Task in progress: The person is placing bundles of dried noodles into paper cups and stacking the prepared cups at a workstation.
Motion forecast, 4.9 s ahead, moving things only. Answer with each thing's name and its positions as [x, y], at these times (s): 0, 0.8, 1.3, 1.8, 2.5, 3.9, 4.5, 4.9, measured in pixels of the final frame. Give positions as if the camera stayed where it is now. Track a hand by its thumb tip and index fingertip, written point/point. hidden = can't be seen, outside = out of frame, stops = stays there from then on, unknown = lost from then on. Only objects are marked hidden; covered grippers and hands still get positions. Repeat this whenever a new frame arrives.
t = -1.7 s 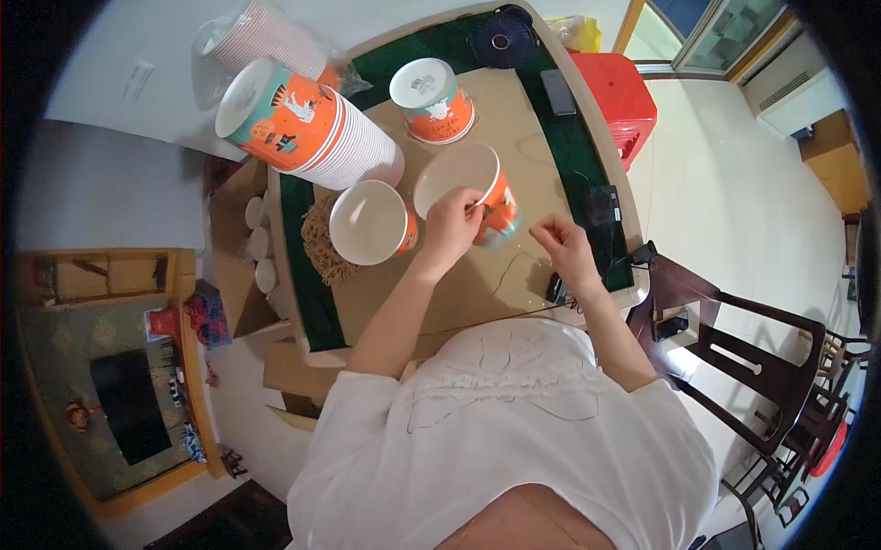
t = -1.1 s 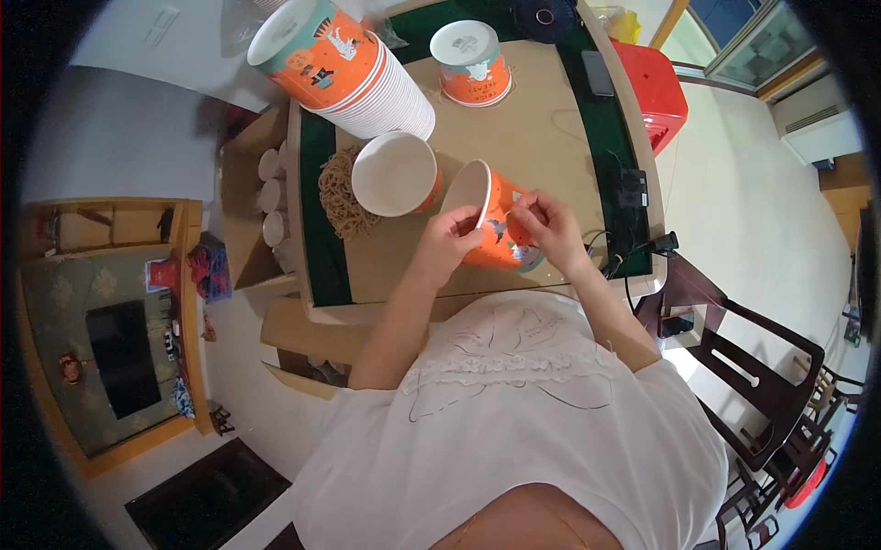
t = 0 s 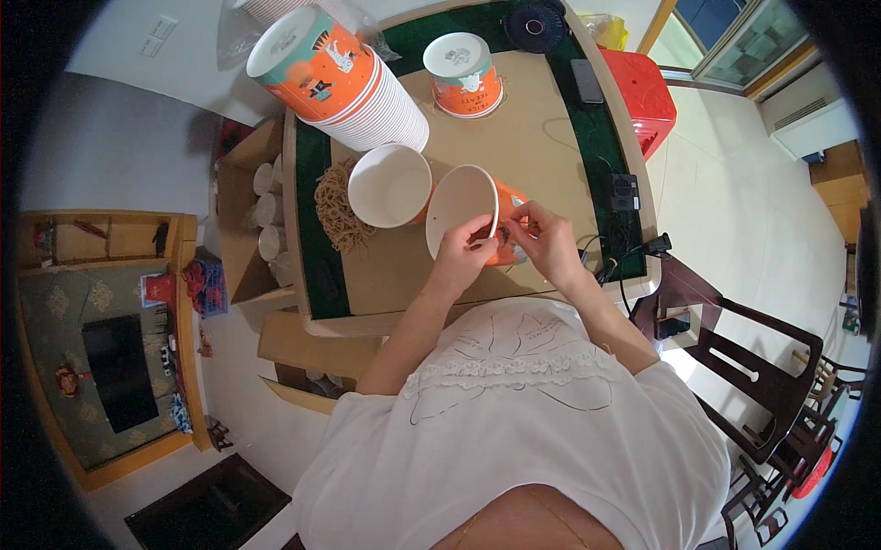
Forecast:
orange paper bucket: [476, 214] [463, 210] [446, 230] [438, 229] stops
piece of brown twine: [512, 236] [519, 243] [531, 244] [532, 243] [512, 212] [518, 217] stops
left hand: [498, 240]/[502, 219] [509, 206]/[510, 204] [511, 211]/[510, 201] [515, 211]/[516, 214] [513, 213]/[514, 218] [521, 213]/[525, 210] [521, 214]/[524, 209] [515, 212]/[515, 212]
right hand: [510, 225]/[516, 222] [527, 207]/[528, 202] [533, 199]/[526, 201] [538, 224]/[532, 218] [520, 212]/[516, 206] [527, 216]/[521, 205] [530, 212]/[531, 209] [527, 214]/[527, 203]

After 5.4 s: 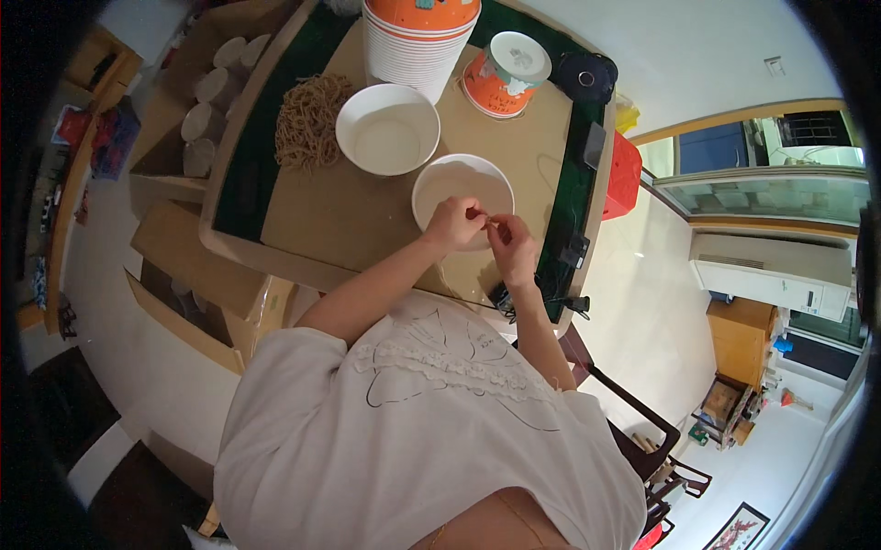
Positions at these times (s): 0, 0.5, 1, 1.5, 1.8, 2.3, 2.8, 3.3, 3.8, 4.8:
orange paper bucket: [463, 201] [465, 202] [466, 213] [471, 212] [475, 207] [471, 199] [471, 199] [470, 203] [467, 207] [490, 204]
piece of brown twine: [487, 221] [484, 224] [485, 220] [484, 225] [494, 223] [506, 246] [509, 257] [498, 251] [473, 234] [452, 165]
left hand: [484, 219]/[479, 218] [481, 215]/[476, 213] [477, 210]/[474, 210] [477, 209]/[474, 207] [493, 219]/[489, 214] [507, 248]/[500, 247] [508, 274]/[501, 273] [469, 276]/[463, 276] [447, 280]/[446, 284] [391, 181]/[401, 193]
right hand: [493, 227]/[496, 222] [489, 228]/[491, 223] [491, 226]/[492, 220] [494, 236]/[501, 221] [500, 230]/[503, 225] [506, 250]/[507, 244] [498, 250]/[498, 243] [525, 232]/[519, 225] [493, 183]/[492, 178] [513, 167]/[506, 156]

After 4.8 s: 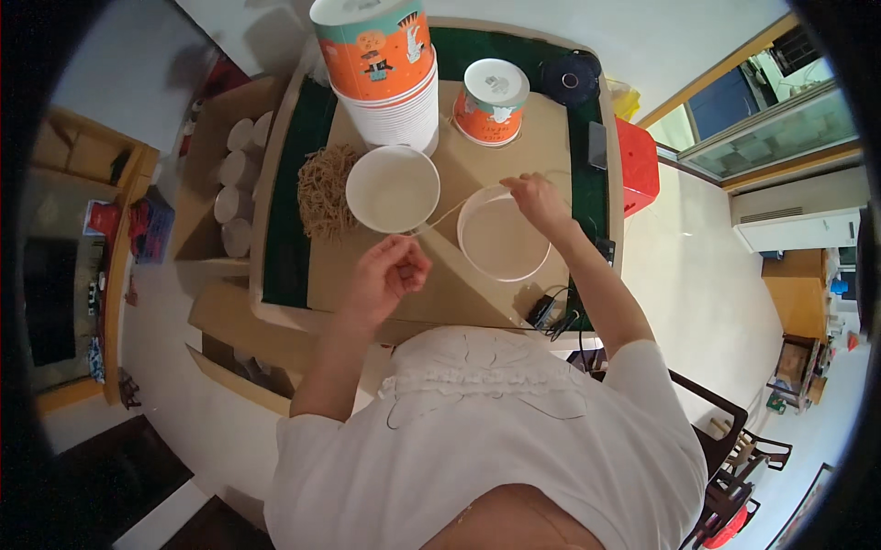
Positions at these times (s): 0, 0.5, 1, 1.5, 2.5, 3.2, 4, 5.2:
orange paper bucket: [504, 232] [504, 230] [504, 230] [504, 230] [513, 230] [523, 249] [501, 229] [491, 228]
piece of brown twine: [454, 209] [480, 250] [480, 259] [479, 243] [529, 255] [521, 275] [514, 262] [510, 271]
left hand: [398, 242]/[409, 250] [467, 287]/[475, 294] [474, 287]/[478, 282] [520, 285]/[511, 287] [508, 247]/[512, 239] [495, 258]/[510, 238] [520, 265]/[531, 243] [511, 261]/[518, 255]
right hand: [516, 192]/[507, 184] [511, 299]/[500, 293] [524, 297]/[528, 276] [525, 300]/[527, 293] [536, 262]/[538, 257] [529, 282]/[533, 279] [521, 268]/[531, 267] [522, 266]/[518, 266]

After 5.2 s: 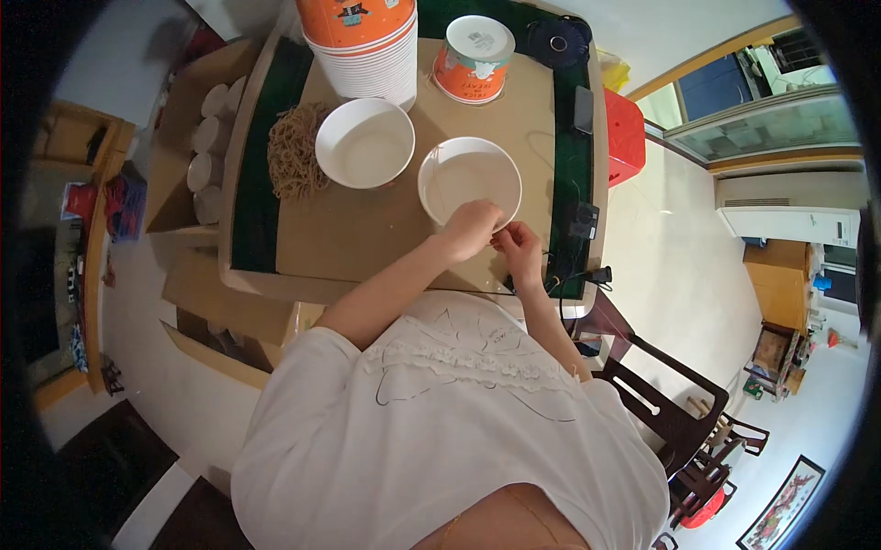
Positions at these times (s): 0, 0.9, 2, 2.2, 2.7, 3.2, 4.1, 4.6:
piece of brown twine: [489, 234] [493, 221] [503, 221] [504, 219] [497, 225] [495, 222] [491, 218] [487, 219]
left hand: [490, 223]/[498, 218] [492, 216]/[492, 215] [502, 240]/[500, 238] [508, 232]/[504, 227] [499, 216]/[500, 221] [492, 213]/[496, 216] [486, 217]/[488, 214] [481, 210]/[482, 209]
right hand: [502, 229]/[498, 230] [501, 225]/[505, 219] [512, 217]/[513, 214] [509, 215]/[511, 211] [509, 225]/[510, 221] [506, 229]/[504, 215] [497, 224]/[500, 221] [496, 224]/[499, 220]

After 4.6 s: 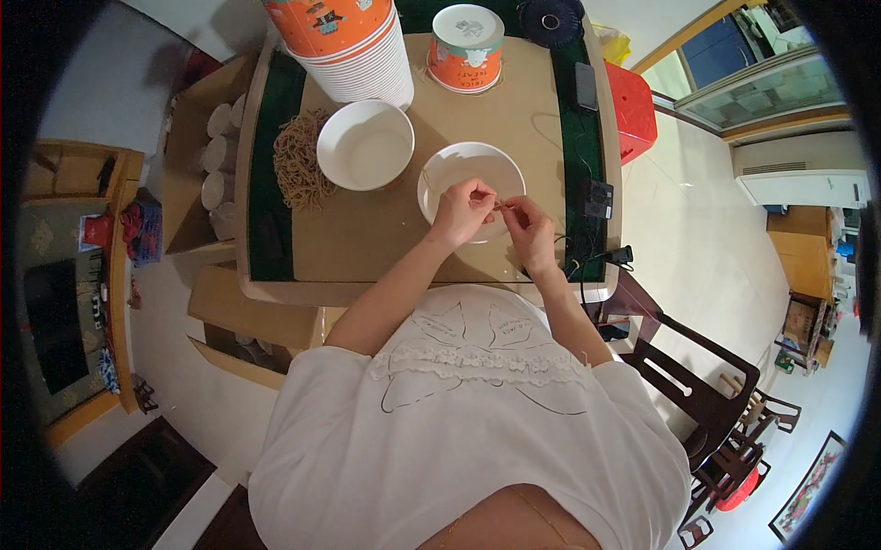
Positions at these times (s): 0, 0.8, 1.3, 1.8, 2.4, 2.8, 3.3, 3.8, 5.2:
orange paper bucket: [471, 191] [466, 211] [464, 210] [460, 207] [471, 243] [483, 246] [506, 231] [529, 59] [464, 43]
piece of brown twine: [497, 206] [493, 205] [497, 213] [452, 218] [526, 236] [473, 202] hidden hidden hidden
left hand: [490, 198]/[491, 197] [490, 192]/[487, 194] [493, 212]/[489, 208] [510, 239]/[504, 240] [518, 243]/[519, 239] [431, 203]/[432, 202] [455, 219]/[466, 226] [513, 87]/[501, 39] [382, 159]/[378, 141]
right hand: [506, 211]/[509, 207] [505, 213]/[505, 208] [514, 213]/[517, 207] [519, 230]/[521, 224] [523, 219]/[523, 209] [534, 203]/[522, 208] [538, 219]/[531, 212] [567, 32]/[553, 32] [514, 38]/[508, 31]

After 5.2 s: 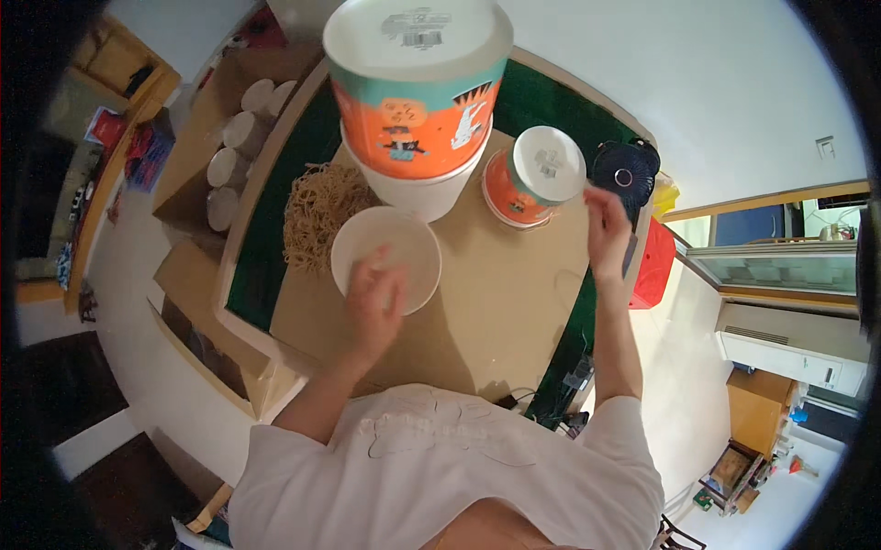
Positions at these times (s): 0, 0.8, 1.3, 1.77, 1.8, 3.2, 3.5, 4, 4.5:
orange paper bucket: [387, 260] [425, 265] [441, 290] [435, 317] stops
piece of brown twine: hidden hidden hidden [260, 246] [272, 265] [453, 409] [449, 410] [472, 400] [484, 417]
left hand: [401, 288]/[404, 270] [370, 272]/[366, 260] [354, 207]/[349, 208] [218, 213]/[220, 211] [237, 237]/[239, 234] [439, 423]/[433, 417] [442, 409]/[437, 406] [425, 423]/[421, 417] [423, 422]/[419, 418]
right hand: [588, 202]/[586, 193] [487, 286]/[498, 264] [481, 312]/[498, 283] [507, 352]/[513, 337] [504, 359]/[506, 345] [487, 380]/[476, 383] [459, 398]/[445, 406] [520, 367]/[509, 369] [547, 367]/[532, 367]

